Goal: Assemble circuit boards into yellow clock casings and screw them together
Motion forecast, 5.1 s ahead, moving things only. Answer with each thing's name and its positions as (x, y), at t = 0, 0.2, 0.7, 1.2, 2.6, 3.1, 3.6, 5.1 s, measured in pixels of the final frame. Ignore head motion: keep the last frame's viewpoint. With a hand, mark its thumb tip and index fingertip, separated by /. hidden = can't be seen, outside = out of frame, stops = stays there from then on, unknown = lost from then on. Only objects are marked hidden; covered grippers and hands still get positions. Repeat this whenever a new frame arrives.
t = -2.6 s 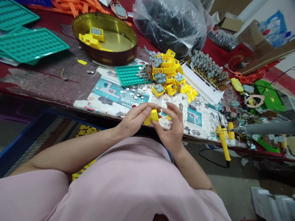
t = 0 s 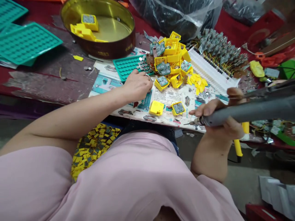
yellow clock casing with circuit board: (156, 108) (156, 108) (160, 108) (160, 108) (159, 110) (146, 98) (142, 110) hidden
gray electric screwdriver: (247, 112) (244, 99) (227, 110) (223, 109) (217, 84) (262, 105) (263, 117) (263, 117)
left hand: (146, 88)/(146, 91) (155, 96)/(157, 96) (164, 115)/(160, 114) (162, 116)/(159, 116) (159, 116)/(161, 106) (138, 87)/(157, 96) (142, 117)/(141, 93) unknown
right hand: (228, 118)/(224, 89) (224, 99)/(213, 70) (218, 109)/(221, 57) (206, 108)/(204, 65) (194, 84)/(193, 52) (228, 93)/(232, 84) (188, 121)/(184, 101) (151, 120)/(146, 117)

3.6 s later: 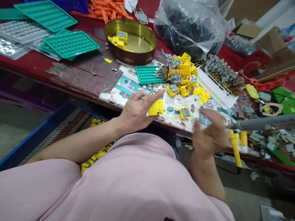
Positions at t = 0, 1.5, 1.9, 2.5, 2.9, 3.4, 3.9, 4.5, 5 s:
yellow clock casing with circuit board: (122, 37) hidden hidden (159, 102) (162, 107) (164, 116) (164, 115) (164, 114) (166, 115)
right hand: (198, 117)/(195, 103) (163, 117)/(160, 113) (169, 114)/(166, 111) (173, 120)/(171, 117) (175, 119)/(175, 110) (170, 120)/(171, 107) (166, 121)/(172, 108) (166, 122)/(171, 109) (164, 122)/(169, 109)

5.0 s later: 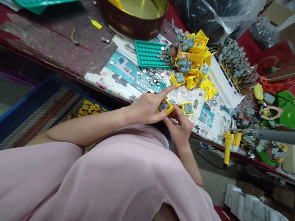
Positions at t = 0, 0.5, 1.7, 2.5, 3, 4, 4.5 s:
yellow clock casing with circuit board: (165, 107) (162, 108) (158, 107) (168, 105) (132, 89) (140, 87) (142, 90)
left hand: (164, 109)/(175, 86) (162, 108)/(173, 94) (159, 109)/(168, 85) (164, 115)/(175, 91) (139, 81)/(143, 80) (142, 78)/(148, 80) (144, 82)/(146, 78)
right hand: (163, 118)/(171, 103) (161, 118)/(168, 103) (158, 118)/(162, 102) (164, 116)/(175, 104) (166, 90)/(164, 89) (157, 85)/(157, 85) (161, 85)/(160, 85)

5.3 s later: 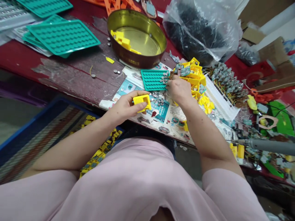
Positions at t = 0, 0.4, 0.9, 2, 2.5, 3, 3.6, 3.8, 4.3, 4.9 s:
yellow clock casing with circuit board: (142, 103) (147, 102) (145, 100) (145, 99) (145, 99) (149, 100) (161, 111) (167, 114) (175, 117) (180, 125)
left hand: (150, 106)/(147, 94) (151, 111)/(149, 97) (148, 107)/(148, 95) (149, 107)/(148, 94) (148, 106)/(148, 94) (153, 107)/(153, 94) (165, 119)/(165, 106) (174, 120)/(169, 108) (183, 116)/(175, 110) (176, 129)/(177, 125)
right hand: (169, 85)/(167, 87) (155, 101)/(153, 101) (163, 82)/(160, 83) (163, 79)/(161, 80) (163, 77)/(162, 79) (158, 98)/(155, 98) (168, 108)/(170, 105) (185, 110)/(175, 109) (175, 128)/(178, 117) (192, 136)/(192, 120)

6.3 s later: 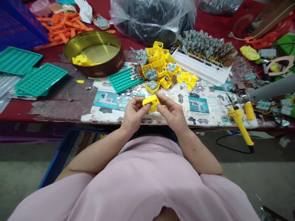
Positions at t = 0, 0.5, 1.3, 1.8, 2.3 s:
yellow clock casing with circuit board: (151, 103) (151, 107) (152, 111) (152, 114) (155, 116)
left hand: (153, 105)/(145, 101) (153, 109)/(146, 105) (148, 117)/(151, 121) (148, 119)/(148, 123) (148, 120)/(150, 125)
right hand: (156, 106)/(154, 95) (155, 107)/(151, 102) (152, 114)/(151, 112) (151, 116)/(149, 112) (154, 111)/(152, 112)

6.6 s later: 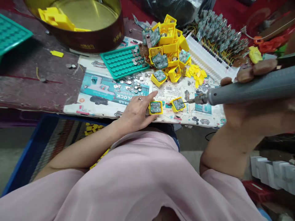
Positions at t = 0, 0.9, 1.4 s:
gray electric screwdriver: hidden (216, 84) (208, 81)
left hand: (155, 114)/(157, 92) (158, 115)/(155, 103) (157, 114)/(156, 102)

